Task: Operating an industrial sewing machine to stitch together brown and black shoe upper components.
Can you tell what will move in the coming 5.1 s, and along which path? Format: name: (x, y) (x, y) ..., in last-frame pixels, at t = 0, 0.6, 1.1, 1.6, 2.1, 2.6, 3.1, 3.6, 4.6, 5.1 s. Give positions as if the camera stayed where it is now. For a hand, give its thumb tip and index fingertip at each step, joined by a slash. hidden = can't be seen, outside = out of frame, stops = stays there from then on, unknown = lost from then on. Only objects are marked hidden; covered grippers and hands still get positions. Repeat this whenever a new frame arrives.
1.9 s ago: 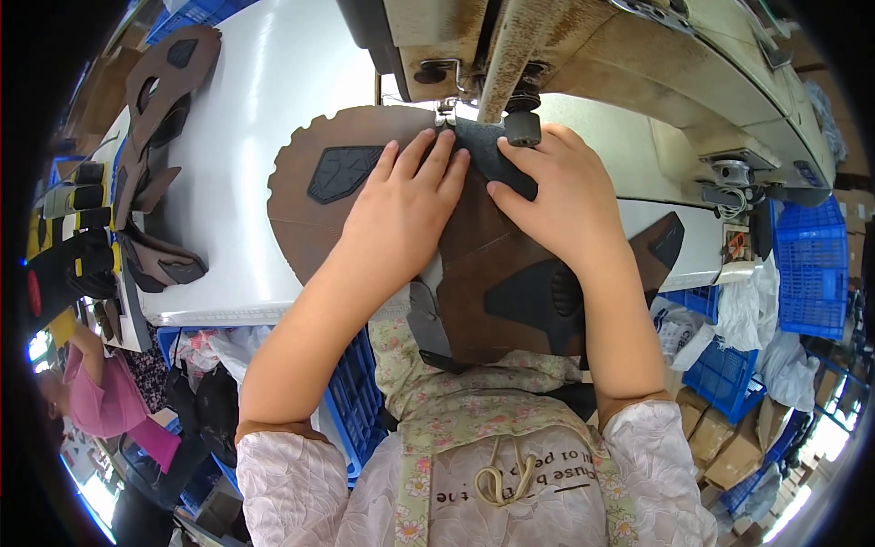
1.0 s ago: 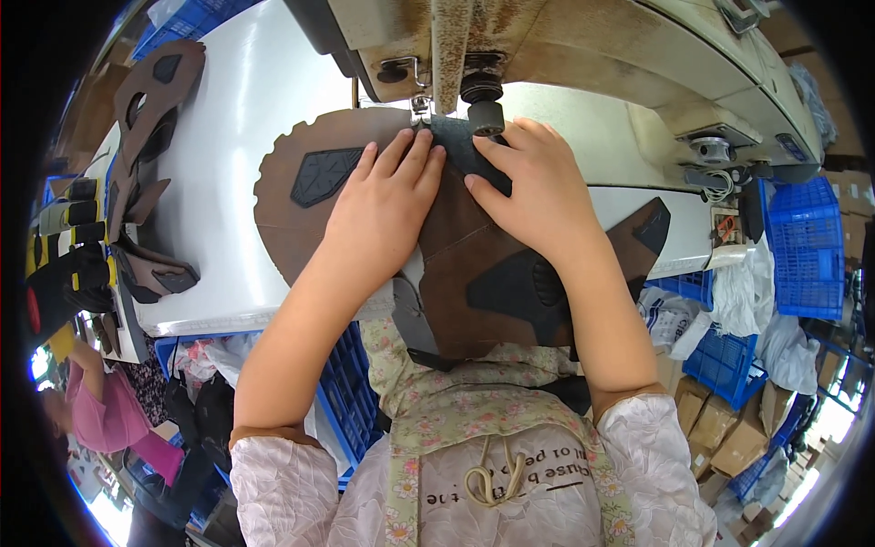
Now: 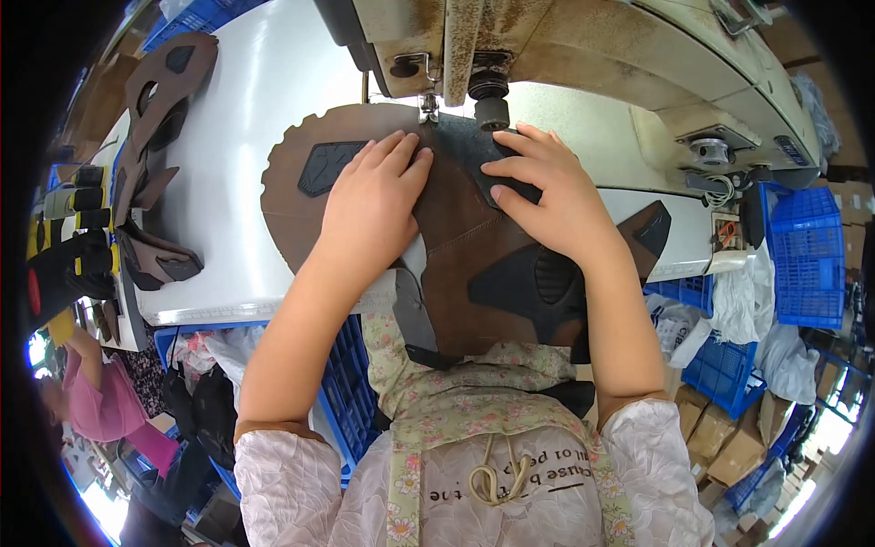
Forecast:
brown and black shoe upper: (457, 232) (447, 224) (442, 219) (427, 203) (436, 208) (435, 212) (429, 211) (406, 207) (402, 187) (405, 182)
left hand: (390, 199)/(425, 148) (386, 181)/(413, 149) (382, 174)/(413, 142) (366, 159)/(397, 124) (415, 172)/(402, 129) (414, 176)/(401, 133) (409, 171)/(400, 127) (389, 153)/(396, 112) (375, 177)/(374, 120) (383, 190)/(379, 125)
right hand: (497, 191)/(491, 171) (491, 182)/(485, 159) (490, 179)/(491, 151) (469, 174)/(479, 145) (483, 186)/(475, 155) (477, 188)/(468, 162) (468, 192)/(459, 170) (440, 196)/(445, 166) (432, 186)/(443, 161) (433, 184)/(445, 156)

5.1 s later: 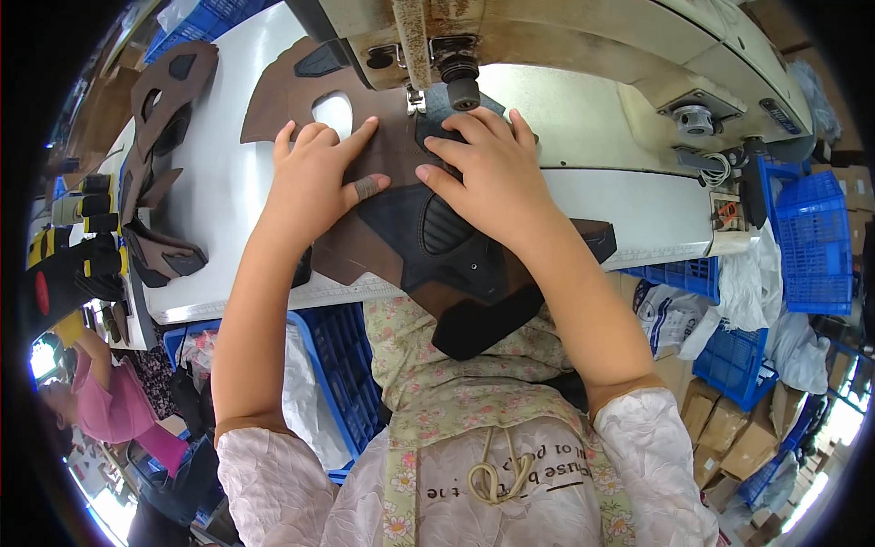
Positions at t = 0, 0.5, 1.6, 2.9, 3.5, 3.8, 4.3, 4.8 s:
brown and black shoe upper: (399, 172) (411, 158) (408, 147) (391, 161) (395, 155) (391, 153) (391, 149) (385, 135)
left hand: (379, 181)/(372, 119) (395, 167)/(375, 115) (390, 130)/(375, 95) (331, 197)/(364, 161) (332, 196)/(363, 161) (330, 194)/(365, 160) (335, 187)/(365, 154) (326, 163)/(358, 130)
right hand: (426, 172)/(437, 145) (436, 154)/(440, 126) (445, 133)/(449, 107) (434, 174)/(440, 129) (444, 164)/(441, 132) (447, 161)/(434, 136) (447, 164)/(442, 134) (439, 153)/(439, 120)

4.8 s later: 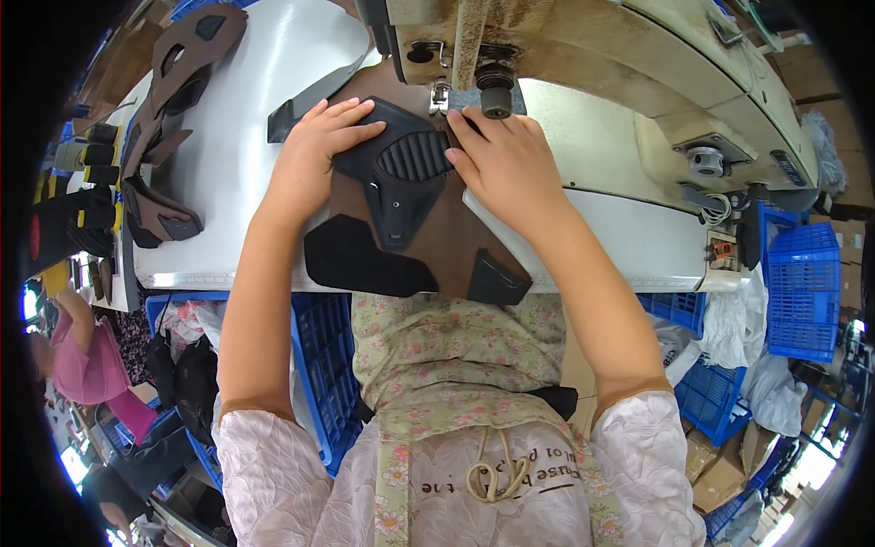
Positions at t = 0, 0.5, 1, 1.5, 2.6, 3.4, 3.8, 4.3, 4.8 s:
brown and black shoe upper: (403, 130) (390, 129) (377, 122) (377, 132) (369, 140) (365, 117) (354, 121) (360, 125) (371, 119)
left hand: (340, 148)/(377, 120) (305, 116)/(338, 102) (415, 186)/(429, 124) (441, 172)/(453, 134) (430, 178)/(452, 147) (427, 145)/(450, 126) (424, 154)/(449, 131) (429, 156)/(453, 132) (439, 150)/(461, 131)
right hand: (454, 156)/(459, 123) (450, 168)/(457, 128) (470, 138)/(463, 120) (494, 133)/(464, 123) (496, 146)/(465, 124) (493, 129)/(466, 108) (508, 108)/(497, 89) (568, 153)/(564, 138) (799, 199)/(795, 194)

